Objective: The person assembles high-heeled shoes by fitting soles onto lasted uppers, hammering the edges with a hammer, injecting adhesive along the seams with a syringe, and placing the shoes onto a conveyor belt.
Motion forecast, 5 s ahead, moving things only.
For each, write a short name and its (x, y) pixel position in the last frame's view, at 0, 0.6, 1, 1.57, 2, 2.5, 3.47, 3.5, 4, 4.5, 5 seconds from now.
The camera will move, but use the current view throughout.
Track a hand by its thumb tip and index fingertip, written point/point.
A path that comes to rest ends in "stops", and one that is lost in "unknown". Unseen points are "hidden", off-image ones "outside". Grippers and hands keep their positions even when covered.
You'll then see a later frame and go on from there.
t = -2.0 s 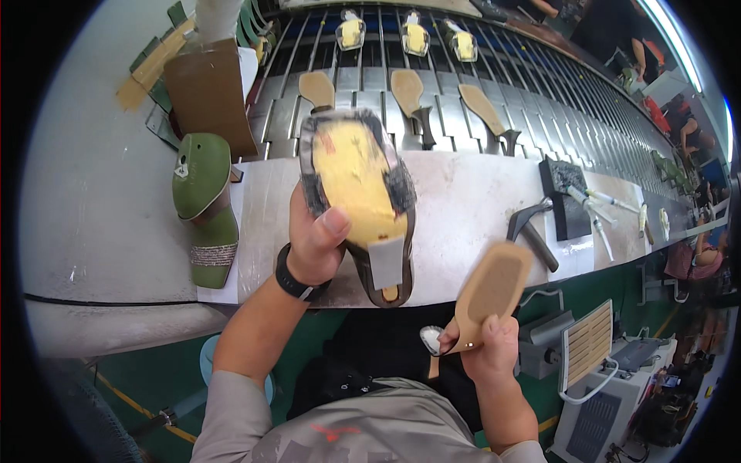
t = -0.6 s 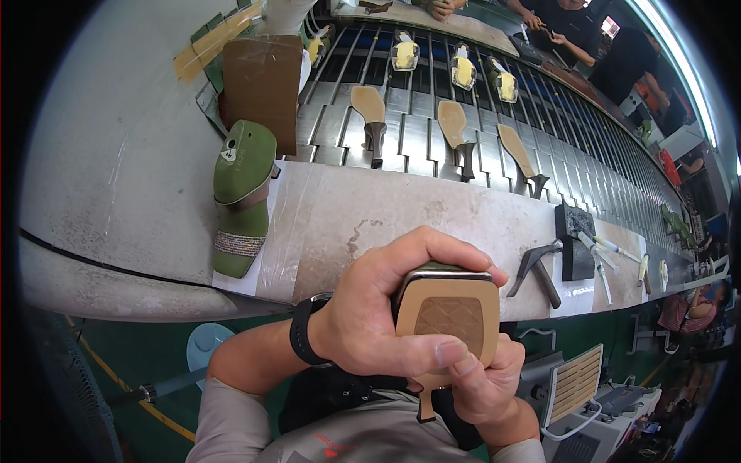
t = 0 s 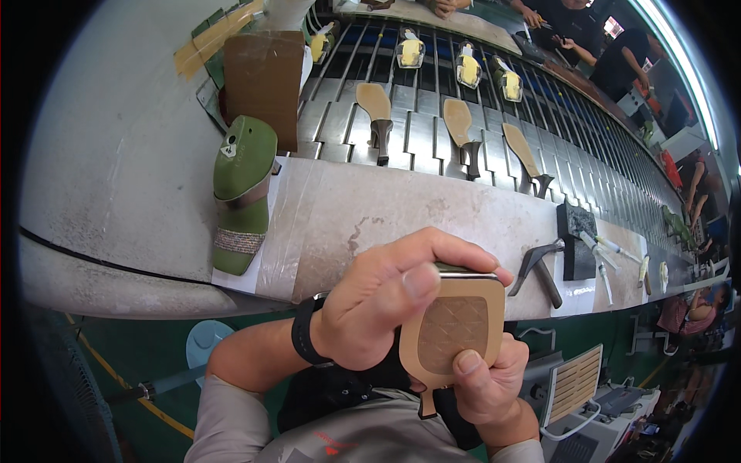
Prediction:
green lasted upper with silver straps: (449, 275) (447, 261) (458, 251) (412, 290) (407, 303) (431, 244) (439, 243) (439, 243) (438, 243) (437, 236) (437, 235)
tan sole with metallic heel: (452, 336) (499, 269) (504, 270) (421, 362) (379, 360) (423, 291) (426, 287) (427, 287) (438, 287) (439, 277) (460, 274)
left hand: (441, 294)/(482, 255) (469, 160)/(506, 159) (486, 248)/(497, 168) (381, 333)/(409, 290) (381, 311)/(367, 294) (372, 287)/(369, 277) (409, 285)/(422, 269) (409, 285)/(423, 270) (414, 283)/(420, 271) (425, 276)/(422, 265) (470, 204)/(473, 175)
right hand: (457, 348)/(426, 356) (523, 246)/(480, 249) (523, 253)/(485, 257) (425, 379)/(425, 382) (388, 381)/(397, 375) (439, 294)/(453, 285) (439, 291)/(454, 281) (439, 291)/(454, 281) (457, 285)/(473, 278) (451, 277)/(461, 266) (525, 240)/(523, 208)

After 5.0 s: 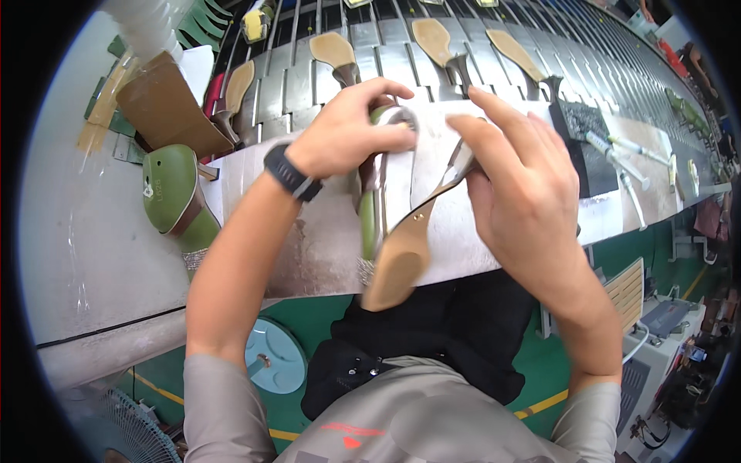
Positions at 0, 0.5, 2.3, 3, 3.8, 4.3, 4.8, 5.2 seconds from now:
green lasted upper with silver straps: (382, 185) (339, 234) (348, 223) (354, 236) (358, 245) (365, 248) (372, 236) (367, 229)
tan sole with metallic heel: (415, 229) (354, 268) (370, 209) (379, 217) (380, 223) (385, 221) (396, 219) (395, 229)
left hand: (408, 135)/(410, 96) (294, 168)/(370, 189) (346, 114)/(374, 127) (350, 122)/(382, 131) (339, 125)/(378, 131) (342, 123)/(379, 134) (346, 114)/(391, 125) (363, 132)/(371, 123)
right hand: (493, 163)/(468, 119) (387, 281)/(348, 253) (339, 193)/(384, 196) (359, 217)/(398, 218) (373, 233)/(412, 232) (381, 231)/(432, 230) (391, 230)/(411, 187) (365, 203)/(383, 171)

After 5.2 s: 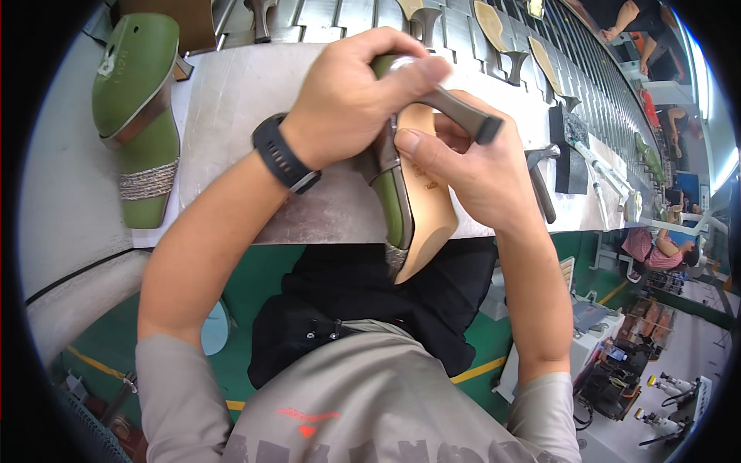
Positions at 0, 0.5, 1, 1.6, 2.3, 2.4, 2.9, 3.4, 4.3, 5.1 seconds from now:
green lasted upper with silver straps: (389, 174) (410, 158) (390, 155) (393, 158) (404, 156) (414, 159) (413, 157) (424, 160) (442, 148) (458, 152)
tan sole with metallic heel: (426, 179) (405, 205) (382, 213) (377, 224) (391, 207) (401, 206) (400, 205) (416, 207) (435, 198) (479, 164)
dark cobbler's hammer: (537, 170) (537, 170) (537, 170) (537, 170) (537, 170) (537, 170) (537, 170) (537, 170) (537, 170) (559, 193)
left hand: (434, 65)/(423, 60) (382, 232)/(384, 154) (389, 239)/(381, 163) (380, 242)/(384, 177) (391, 223)/(405, 164) (387, 218)/(416, 152) (389, 215)/(418, 155) (392, 213)/(424, 164) (438, 181)/(445, 115) (456, 182)/(492, 93)
right hand: (406, 143)/(414, 114) (412, 216)/(436, 129) (390, 222)/(411, 164) (391, 217)/(414, 187) (420, 201)/(427, 146) (423, 201)/(439, 134) (423, 180)/(445, 129) (435, 197)/(445, 133) (469, 173)/(482, 109) (539, 182)/(536, 156)

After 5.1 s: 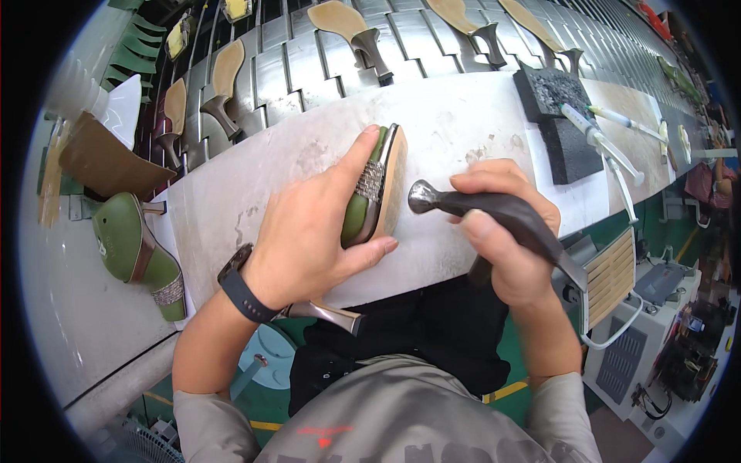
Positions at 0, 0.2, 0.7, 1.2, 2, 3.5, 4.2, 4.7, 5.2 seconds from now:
green lasted upper with silver straps: (353, 214) (361, 212) (353, 211) (353, 206) (346, 218) (329, 237) (344, 225) (274, 304) (219, 319)
tan sole with metallic heel: (388, 214) (390, 200) (387, 216) (388, 213) (373, 229) (324, 279) (364, 241) (324, 322) (309, 376)
dark cobbler's hammer: (504, 220) (462, 224) (471, 177) (458, 105) (384, 319) (344, 357) (454, 169) (489, 227) (459, 429)
left hand: (376, 239)/(371, 123) (375, 241)/(385, 126) (376, 257)/(371, 135) (372, 265)/(370, 141) (362, 250)/(357, 133) (323, 210)/(337, 193) (367, 247)/(340, 166) (340, 329)/(290, 218) (332, 345)/(276, 331)
right hand: (470, 212)/(463, 174) (449, 220)/(434, 193) (430, 206)/(424, 162) (431, 114)/(421, 101) (367, 304)/(366, 270) (335, 323)/(326, 305) (397, 154)/(397, 137) (442, 199)/(434, 170) (386, 405)/(384, 366)

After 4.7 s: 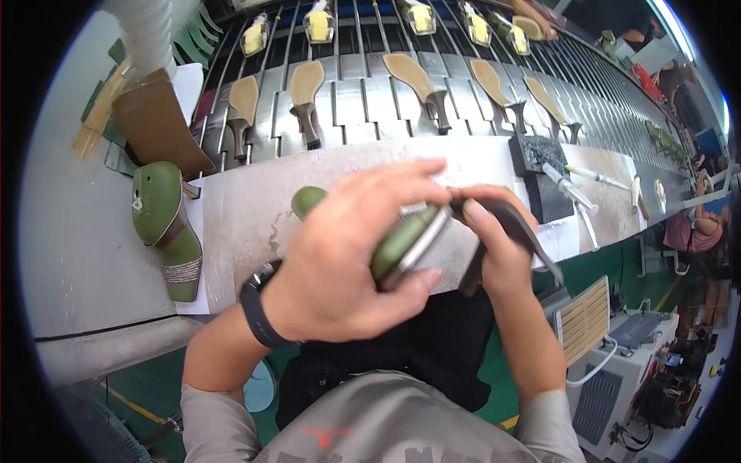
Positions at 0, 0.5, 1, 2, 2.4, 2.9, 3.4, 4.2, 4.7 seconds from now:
green lasted upper with silver straps: (388, 237) (342, 240) (333, 268) (323, 265) (330, 267) (329, 266) (335, 274) (335, 274) (347, 294)
tan sole with metallic heel: (423, 249) (403, 292) (368, 323) (341, 251) (350, 252) (345, 251) (352, 254) (356, 251) (342, 250)
dark cobbler's hammer: (500, 226) (514, 296) (420, 405) (410, 301) (405, 353) (408, 297) (413, 243) (395, 190) (377, 200)
left hand: (418, 268)/(435, 175) (412, 279)/(418, 231) (379, 346)/(347, 339) (352, 306)/(345, 293) (375, 311)/(349, 294) (359, 304)/(354, 291) (362, 308)/(356, 297) (357, 310)/(356, 278) (341, 277)/(312, 202)
right hand: (474, 206)/(469, 189) (463, 299)/(476, 250) (401, 436)/(408, 389) (388, 315)/(385, 279) (384, 358)/(378, 335) (400, 309)/(400, 274) (403, 238)/(398, 232) (411, 155)/(398, 158) (387, 160)/(374, 176)

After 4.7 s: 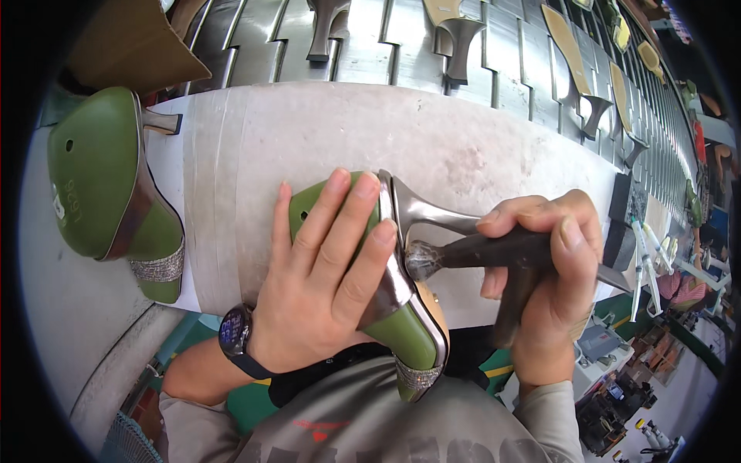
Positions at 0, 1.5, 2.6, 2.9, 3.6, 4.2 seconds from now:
green lasted upper with silver straps: (376, 284) (376, 261) (609, 20) (574, 48) (581, 52) (581, 52)
tan sole with metallic heel: (423, 289) (419, 276) (587, 53) (556, 76) hidden hidden
dark cobbler's hammer: (515, 255) (549, 248) (583, 236) stops
tan sole with metallic heel: (623, 106) (623, 106) (623, 106) (623, 106) (649, 98) (626, 40)
left hand: (397, 302)/(396, 209) (371, 308)/(395, 208) outside outside (505, 240)/(513, 215) (507, 238)/(513, 210)
right hand: (565, 209)/(526, 214) (542, 258)/(551, 234) (600, 52)/(604, 45) (611, 33)/(614, 35) (655, 107)/(655, 108) (631, 53)/(645, 51)

